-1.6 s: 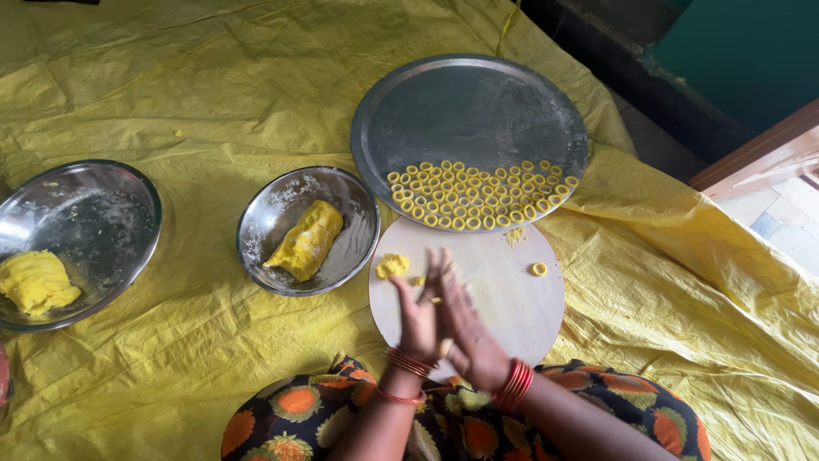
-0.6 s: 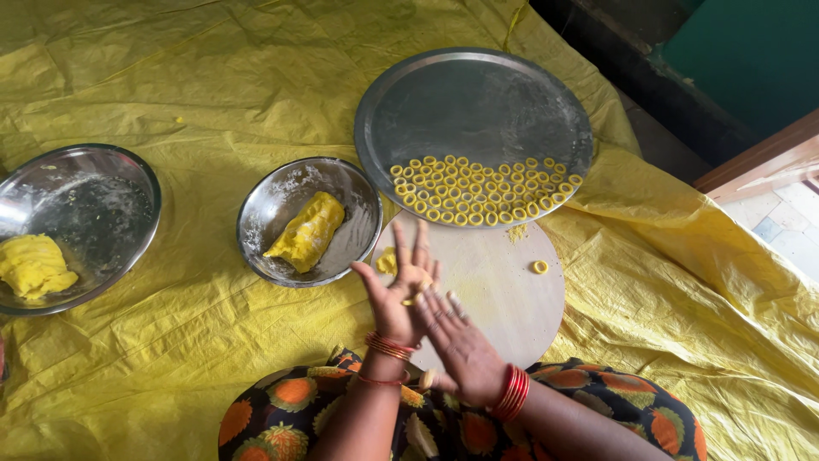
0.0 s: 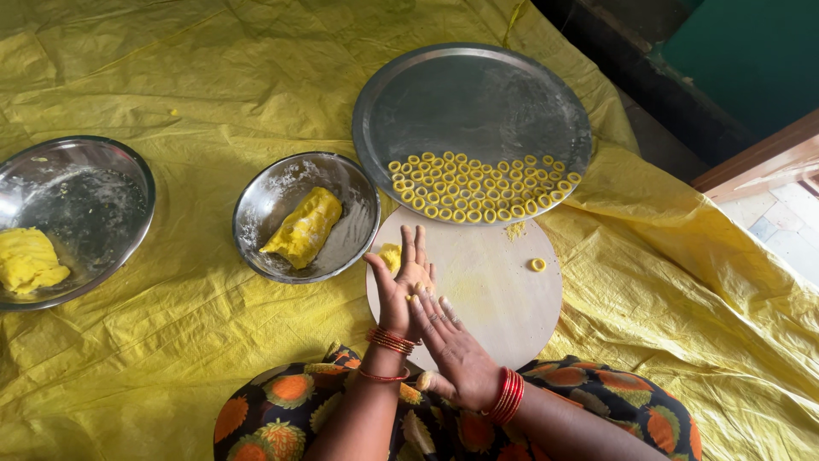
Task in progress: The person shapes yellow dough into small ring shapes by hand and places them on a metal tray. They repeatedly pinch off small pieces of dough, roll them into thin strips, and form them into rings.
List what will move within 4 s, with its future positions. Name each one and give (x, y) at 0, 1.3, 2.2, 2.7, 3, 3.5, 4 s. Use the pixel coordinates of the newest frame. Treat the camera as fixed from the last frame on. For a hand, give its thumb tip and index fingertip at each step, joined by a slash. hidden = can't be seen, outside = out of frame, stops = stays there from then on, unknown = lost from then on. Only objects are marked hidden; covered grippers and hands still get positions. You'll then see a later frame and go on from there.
small yellow dough piece: (409, 298) hidden (452, 283) (436, 291) (437, 290) stops
left hand: (366, 257)/(411, 221) (374, 257)/(414, 228) (403, 273)/(455, 247) (393, 267)/(444, 242) (390, 266)/(439, 245) (385, 268)/(445, 241) (386, 266)/(448, 239)
right hand: (422, 380)/(422, 297) (427, 370)/(423, 292) (452, 311)/(460, 248) (438, 338)/(446, 267) (438, 346)/(439, 274) (441, 334)/(446, 260) (437, 333)/(450, 253)

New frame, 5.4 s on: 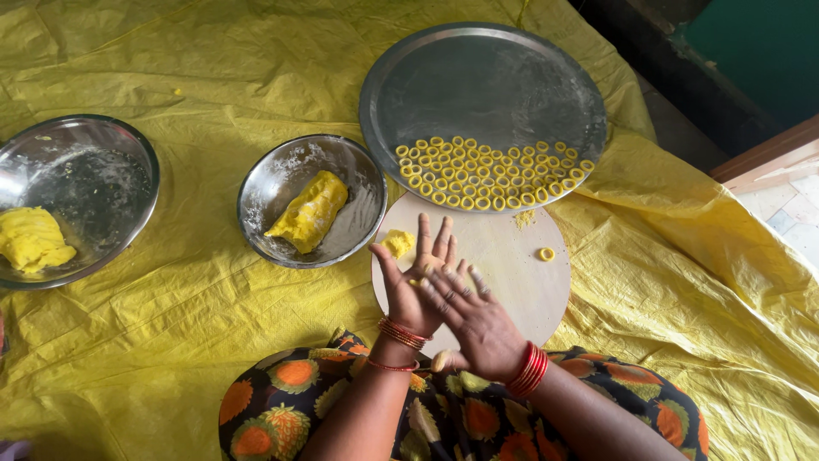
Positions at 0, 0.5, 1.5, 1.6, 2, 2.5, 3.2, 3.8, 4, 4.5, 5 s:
small yellow dough piece: (421, 282) (412, 287) (437, 278) (426, 280) (435, 280) (434, 280) hidden hidden hidden (433, 275) (463, 270)
left hand: (369, 247)/(427, 211) (370, 243)/(429, 210) (388, 247)/(445, 219) (382, 247)/(438, 216) (380, 250)/(440, 221) (372, 250)/(434, 219) (367, 246)/(429, 211) (369, 248)/(432, 212) (367, 245)/(432, 210) (362, 247)/(415, 207) (449, 251)/(457, 255)
right hand: (434, 366)/(430, 276) (436, 379)/(419, 289) (431, 337)/(443, 254) (431, 351)/(434, 266) (431, 337)/(441, 255) (435, 333)/(437, 260) (435, 343)/(428, 273) (438, 338)/(432, 269) (430, 350)/(423, 277) (462, 292)/(464, 269) (485, 273)/(484, 261)

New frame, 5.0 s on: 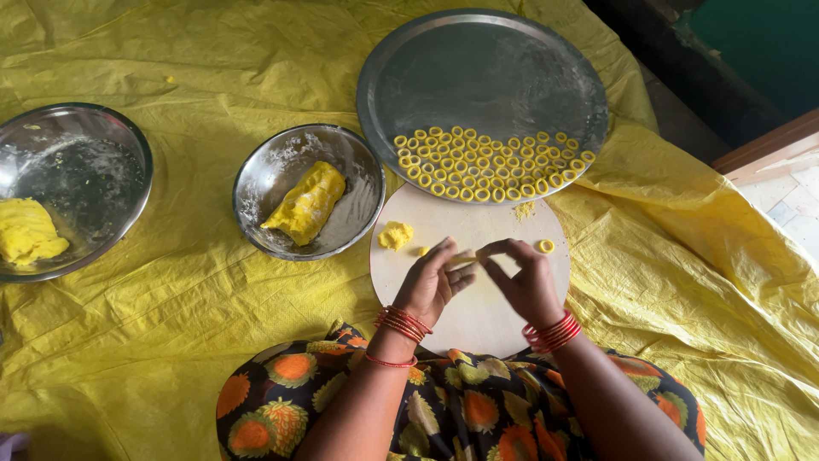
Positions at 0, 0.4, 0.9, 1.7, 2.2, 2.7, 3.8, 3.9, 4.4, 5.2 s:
left hand: (449, 242)/(457, 246) (450, 253)/(454, 232) (449, 244)/(452, 239) (468, 258)/(472, 253) (471, 262)/(474, 263) (463, 257)/(468, 260) (466, 258)/(468, 261) (464, 258)/(466, 257) (464, 258)/(466, 249) (460, 254)/(464, 248)
right hand: (485, 264)/(484, 251) (500, 250)/(495, 244) (496, 255)/(490, 247) (491, 258)/(484, 253) (484, 268)/(481, 257) (482, 271)/(478, 252) (483, 265)/(480, 253) (482, 267)/(479, 254) (483, 265)/(480, 253) (490, 256)/(478, 240)

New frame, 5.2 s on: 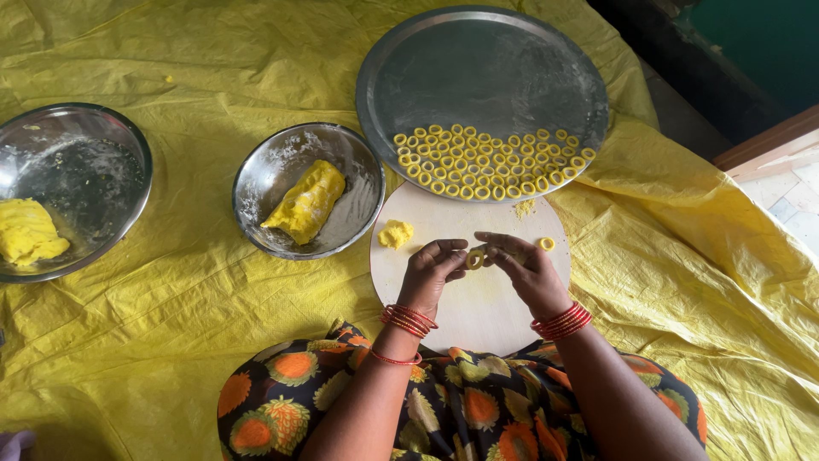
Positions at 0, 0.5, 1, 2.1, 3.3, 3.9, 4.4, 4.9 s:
small yellow dough piece: (475, 260) (474, 264) (476, 265) (479, 264) (554, 260) stops
left hand: (460, 252)/(464, 246) (467, 255)/(467, 249) (473, 260)/(474, 260) (468, 255)/(472, 259) (451, 247)/(459, 246) (434, 240)/(439, 232) (375, 229)/(368, 206) (405, 236)/(398, 218)
right hand: (490, 254)/(478, 238) (482, 263)/(478, 245) (480, 266)/(476, 246) (485, 259)/(479, 243) (554, 257)/(552, 250) (566, 244)/(566, 235) (463, 271)/(462, 245) (438, 277)/(428, 259)

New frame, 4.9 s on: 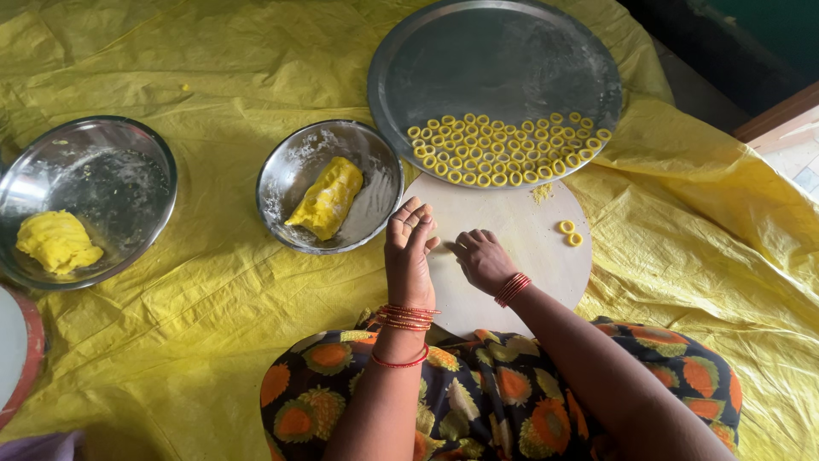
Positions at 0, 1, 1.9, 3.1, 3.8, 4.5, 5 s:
small yellow dough piece: (447, 245) (469, 260) hidden (510, 257) (491, 254) stops
left hand: (426, 219)/(417, 202) (419, 216)/(453, 190) (392, 232)/(420, 191) (459, 252)/(496, 216) (426, 240)/(475, 203) (421, 229)/(443, 195) (453, 238)/(470, 206)
right hand: (459, 260)/(447, 244) (471, 273)/(469, 258) (459, 340)/(456, 258) (507, 273)/(519, 205) (477, 288)/(500, 212) (464, 328)/(473, 239) (480, 286)/(493, 217)

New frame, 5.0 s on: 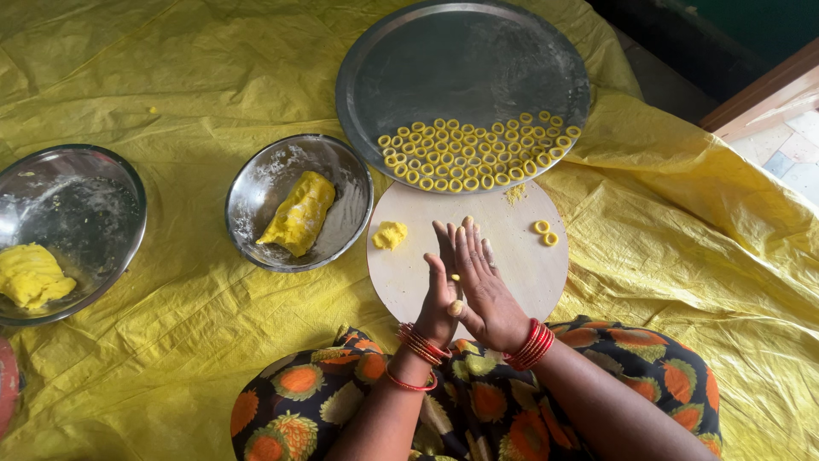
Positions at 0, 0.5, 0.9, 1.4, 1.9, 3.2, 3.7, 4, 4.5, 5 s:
small yellow dough piece: (456, 277) (441, 280) (409, 289) (446, 276) (449, 275) hidden hidden (431, 281) (402, 279) (396, 280)
left hand: (420, 254)/(440, 218) (411, 249)/(434, 217) (363, 243)/(398, 204) (389, 246)/(458, 219) (404, 248)/(472, 230) (393, 248)/(461, 229) (388, 248)/(443, 219) (358, 245)/(426, 206) (336, 250)/(394, 192) (334, 250)/(390, 192)
right hand: (448, 302)/(461, 229) (440, 324)/(445, 241) (428, 372)/(420, 283) (467, 298)/(457, 229) (463, 285)/(443, 259) (449, 300)/(434, 274) (430, 330)/(434, 249) (490, 299)/(441, 248) (426, 368)/(420, 279) (422, 371)/(413, 280)

